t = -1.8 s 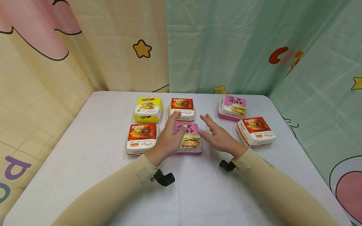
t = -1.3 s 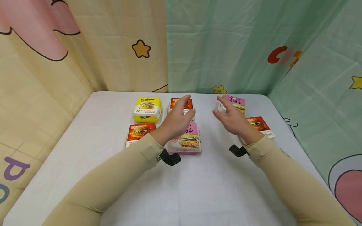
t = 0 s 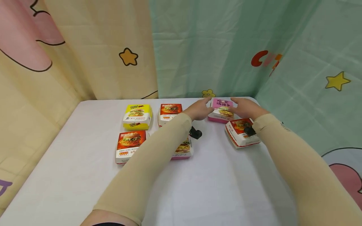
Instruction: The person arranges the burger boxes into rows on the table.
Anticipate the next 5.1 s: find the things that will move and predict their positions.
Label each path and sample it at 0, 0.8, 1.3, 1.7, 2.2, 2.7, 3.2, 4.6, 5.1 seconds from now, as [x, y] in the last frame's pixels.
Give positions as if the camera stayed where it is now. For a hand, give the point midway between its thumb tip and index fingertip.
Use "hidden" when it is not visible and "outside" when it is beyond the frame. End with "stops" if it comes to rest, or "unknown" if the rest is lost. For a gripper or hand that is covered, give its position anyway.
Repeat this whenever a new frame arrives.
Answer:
pink burger box: [221, 110] [223, 110] [223, 111] [222, 111] [220, 111] [217, 112] [213, 113] [208, 114] [207, 115]
left hand: [212, 103] [218, 109] [218, 111] [217, 111] [215, 112] [211, 112] [207, 113] [201, 113] [200, 112]
right hand: [230, 105] [230, 111] [229, 113] [228, 113] [227, 114] [225, 115] [220, 115] [213, 114] [213, 113]

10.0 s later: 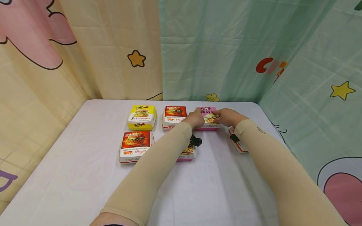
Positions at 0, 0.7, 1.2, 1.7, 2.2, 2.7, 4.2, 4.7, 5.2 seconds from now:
red and white burger box: [239, 141] [239, 141] [239, 141] [239, 141] [239, 141] [249, 137] [247, 137] [244, 138] [240, 140]
left hand: [201, 116] [201, 114] [208, 108] [231, 119] [240, 133] [242, 134] [242, 135] [240, 136] [235, 136]
right hand: [213, 117] [213, 116] [223, 110] [245, 120] [251, 131] [250, 132] [249, 133] [248, 133] [243, 135]

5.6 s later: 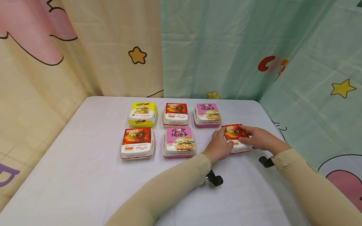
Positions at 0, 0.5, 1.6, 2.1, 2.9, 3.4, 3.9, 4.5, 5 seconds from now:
red and white burger box: [235, 138] [229, 139] [220, 138] stops
left hand: [229, 135] [221, 134] [212, 133] [211, 133] [211, 133] [214, 133] stops
right hand: [238, 134] [231, 134] [222, 134] stops

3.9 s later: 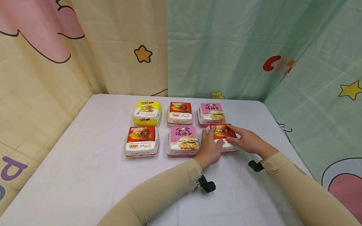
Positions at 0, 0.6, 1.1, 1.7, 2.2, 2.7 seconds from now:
left hand: [219, 133] [219, 133] [219, 133] [223, 133] [222, 130] [208, 135]

